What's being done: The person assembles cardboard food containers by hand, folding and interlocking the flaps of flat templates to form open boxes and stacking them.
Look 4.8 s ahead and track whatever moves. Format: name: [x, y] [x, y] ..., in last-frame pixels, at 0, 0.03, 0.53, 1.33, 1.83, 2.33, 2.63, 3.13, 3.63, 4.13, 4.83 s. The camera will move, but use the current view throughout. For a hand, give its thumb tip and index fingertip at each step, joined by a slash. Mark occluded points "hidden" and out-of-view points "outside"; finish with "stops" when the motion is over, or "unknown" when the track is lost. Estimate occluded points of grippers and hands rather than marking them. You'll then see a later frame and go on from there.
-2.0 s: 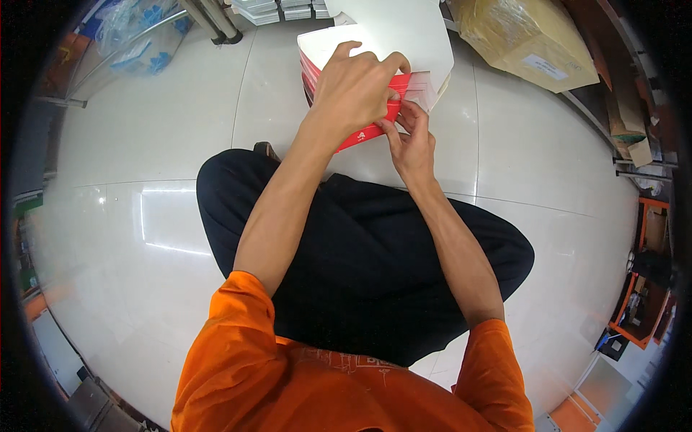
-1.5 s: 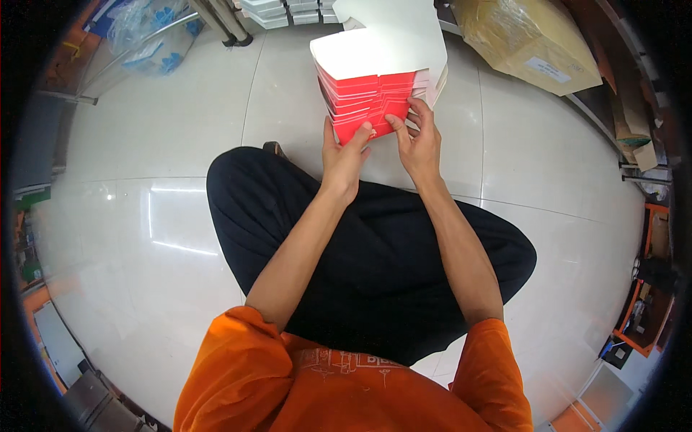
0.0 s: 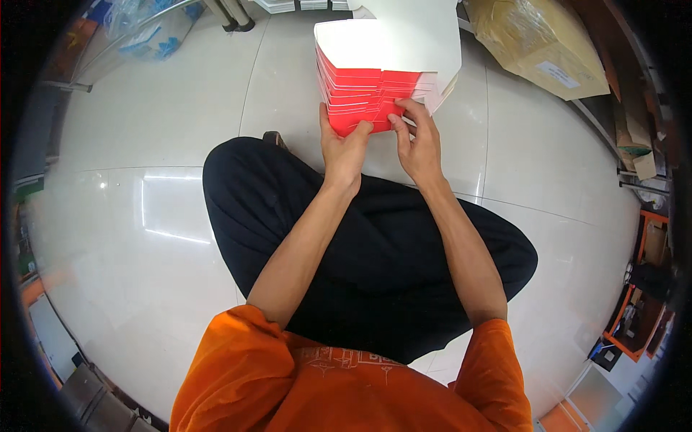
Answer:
stack of nested red and white food boxes: [381, 67] [381, 67] [381, 67] [384, 62] [391, 72] [394, 78] [403, 75] [406, 75] [403, 75] [426, 90] [424, 91]
left hand: [368, 120]/[329, 104] [368, 120]/[329, 105] [371, 122]/[332, 103] [371, 113]/[320, 90] [372, 99]/[328, 90] [385, 108]/[339, 89] [391, 108]/[342, 87] [395, 115]/[393, 90] [399, 114]/[394, 103] [435, 119]/[424, 105] [427, 118]/[418, 107]
right hand: [393, 114]/[396, 100] [394, 115]/[396, 100] [395, 115]/[395, 102] [396, 112]/[406, 95] [402, 109]/[404, 95] [401, 111]/[398, 103] [400, 117]/[403, 107] [404, 116]/[411, 98] [411, 119]/[414, 100] [451, 131]/[457, 115] [440, 132]/[455, 107]

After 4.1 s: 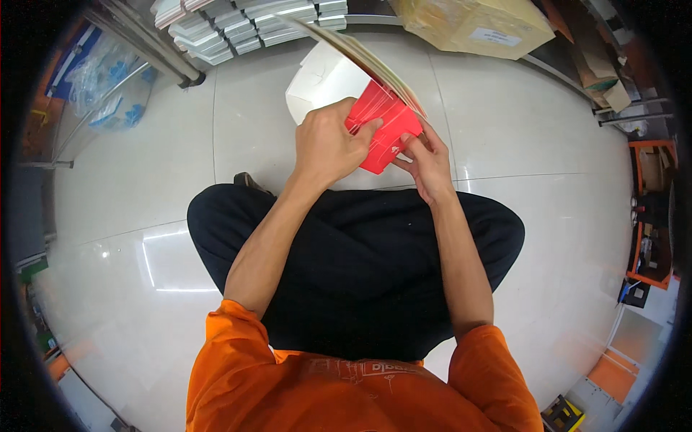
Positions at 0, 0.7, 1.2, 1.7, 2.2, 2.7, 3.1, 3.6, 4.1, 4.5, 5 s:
stack of nested red and white food boxes: [355, 99] [354, 100] [353, 102] [345, 105] [340, 99] [341, 100] [316, 102] [277, 101] [309, 116] stops
red and white cardboard food box: hidden hidden hidden hidden hidden hidden [384, 114] [398, 88] [393, 84] [390, 112] [390, 111]
left hand: [377, 121]/[365, 112] [370, 123]/[360, 115] [371, 128]/[354, 115] [365, 125]/[348, 112] [368, 123]/[354, 114] [358, 121]/[348, 108] [304, 88]/[293, 75] [300, 128]/[285, 111] [391, 132]/[378, 125] [394, 90]/[394, 82] [400, 107]/[385, 101]
right hand: [399, 127]/[406, 109] [389, 132]/[400, 103] [390, 130]/[396, 104] [386, 126]/[390, 106] [385, 118]/[387, 101] [390, 120]/[390, 103] [403, 116]/[403, 103] [427, 107]/[422, 100] [427, 102]/[424, 98] [408, 111]/[428, 84] [417, 111]/[435, 88]

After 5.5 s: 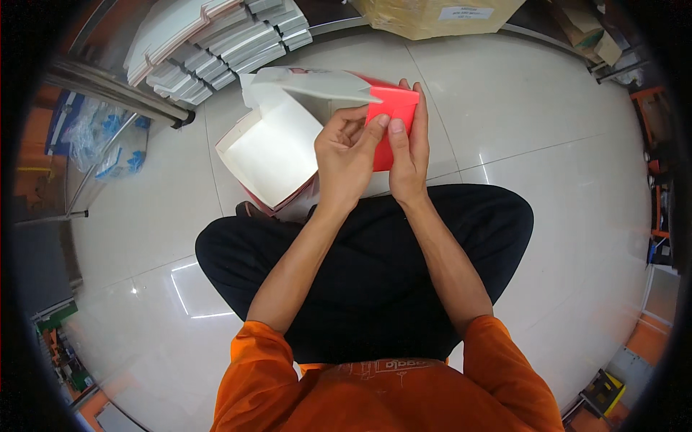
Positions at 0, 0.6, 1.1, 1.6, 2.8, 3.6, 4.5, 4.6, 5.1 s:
stack of nested red and white food boxes: [270, 151] [274, 153] [332, 137] [314, 105] [258, 133] [272, 149] stops
red and white cardboard food box: [368, 113] [437, 72] [427, 92] [430, 117] [387, 111] stops
red and white cardboard food box: hidden hidden hidden hidden [298, 182] [304, 195] [306, 199] [307, 198] [312, 196]
left hand: [380, 116]/[375, 107] [232, 132]/[217, 124] [292, 130]/[295, 119] [278, 129]/[285, 119] [205, 157]/[203, 143] [217, 160]/[215, 149] stops
right hand: [387, 116]/[414, 83] [488, 87]/[468, 79] [484, 85]/[460, 81] [443, 114]/[437, 120] [347, 146]/[347, 147] [333, 154]/[336, 155] [328, 165]/[332, 163] [327, 166]/[332, 166] [330, 153]/[333, 170]

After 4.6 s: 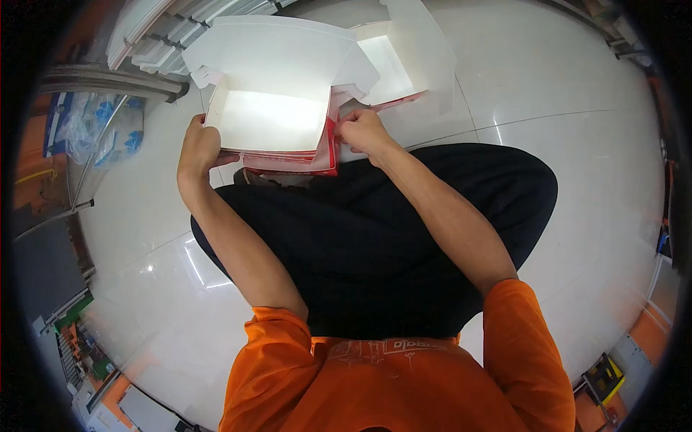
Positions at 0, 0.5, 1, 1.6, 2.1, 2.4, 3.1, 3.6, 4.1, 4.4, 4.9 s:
stack of nested red and white food boxes: [272, 108] [272, 110] [271, 114] [271, 113] [265, 111] [240, 90] [286, 100] [320, 122] stops
red and white cardboard food box: [310, 160] [316, 157] [317, 159] [319, 158] [311, 150] [327, 106] [388, 28] [314, 67] [312, 66] [309, 64] [315, 68]
left hand: [214, 130]/[214, 116] [213, 132]/[212, 118] [212, 135]/[212, 118] [212, 136]/[212, 119] [208, 134]/[209, 119] [193, 129]/[201, 115] [261, 108]/[259, 107] [277, 124]/[273, 110] [280, 126]/[279, 115] [275, 130]/[274, 114] [272, 125]/[269, 108]
right hand: [331, 124]/[337, 124] [333, 111]/[338, 128] [329, 123]/[333, 123] [329, 124]/[339, 127] [322, 129]/[338, 121] [360, 112]/[370, 119] [436, 49]/[431, 51] [375, 65]/[378, 58] [371, 58]/[372, 49] [366, 65]/[368, 60] [373, 67]/[373, 59]

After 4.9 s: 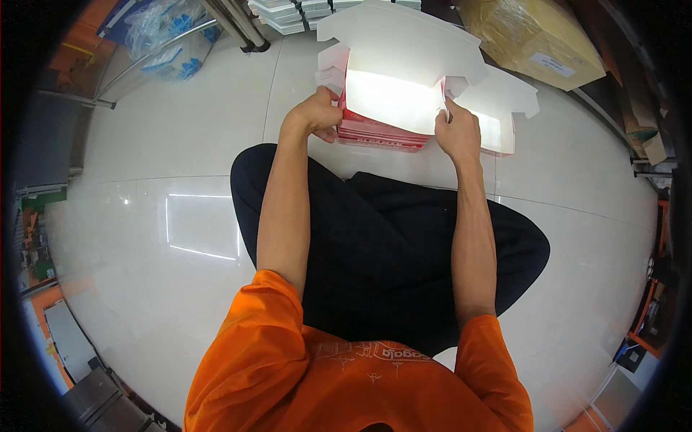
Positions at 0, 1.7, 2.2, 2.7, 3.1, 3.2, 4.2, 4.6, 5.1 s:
stack of nested red and white food boxes: [381, 134] [395, 123] [404, 139] [403, 142] [405, 127] [406, 122] [382, 141] [380, 129] [385, 128]
red and white cardboard food box: [495, 122] [495, 122] [495, 122] [495, 122] [495, 122] [495, 122] [459, 102] [432, 103] [422, 104]
red and white cardboard food box: [396, 89] [425, 103] [439, 115] [440, 122] [416, 116] [412, 115] hidden hidden hidden
left hand: [340, 117]/[340, 101] [377, 132]/[373, 125] [381, 107]/[378, 93] [374, 112]/[375, 101] [352, 101]/[355, 88] [340, 99]/[344, 85] [383, 65]/[376, 61] [375, 69]/[373, 63] [373, 67]/[375, 60]
right hand: [442, 110]/[443, 104] [395, 131]/[406, 130] [397, 113]/[408, 119] [395, 121]/[406, 127] [440, 105]/[435, 107] [486, 105]/[483, 99] [416, 145]/[416, 135] [401, 145]/[402, 132] [398, 151]/[399, 140]

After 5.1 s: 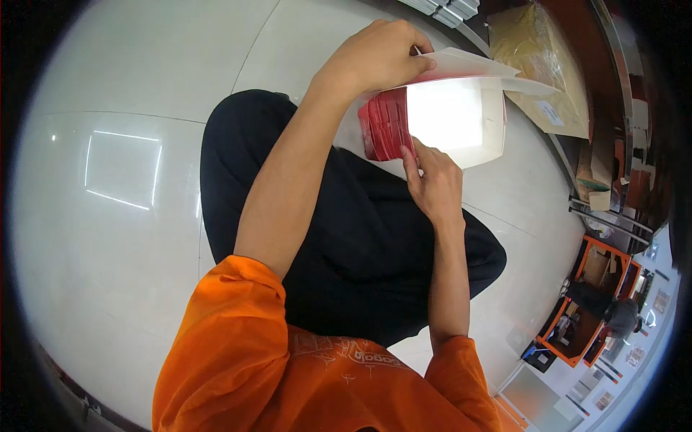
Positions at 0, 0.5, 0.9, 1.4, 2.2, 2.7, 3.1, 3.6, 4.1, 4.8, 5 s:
stack of nested red and white food boxes: [405, 121] [404, 113] [418, 102] [418, 90] [419, 82] [413, 78] [402, 69] [392, 67] [387, 77] [419, 93] [431, 96]
red and white cardboard food box: [454, 113] [426, 94] hidden hidden hidden hidden hidden hidden hidden hidden hidden
left hand: [428, 58]/[427, 50] [403, 7]/[397, 4] [464, 145]/[447, 111] [440, 133]/[440, 107] [429, 120]/[431, 91] [432, 122]/[424, 99] [431, 113]/[415, 97] [415, 111]/[404, 95] [425, 52]/[404, 48] [398, 41]/[378, 56] [409, 49]/[387, 63]
right hand: [407, 147]/[410, 136] [477, 131]/[466, 124] [446, 133]/[435, 132] [430, 119]/[429, 119] [422, 119]/[423, 116] [430, 115]/[422, 111] [404, 111]/[403, 110] [403, 112]/[402, 113] [420, 109]/[406, 109] [473, 112]/[464, 104] [481, 117]/[472, 109]

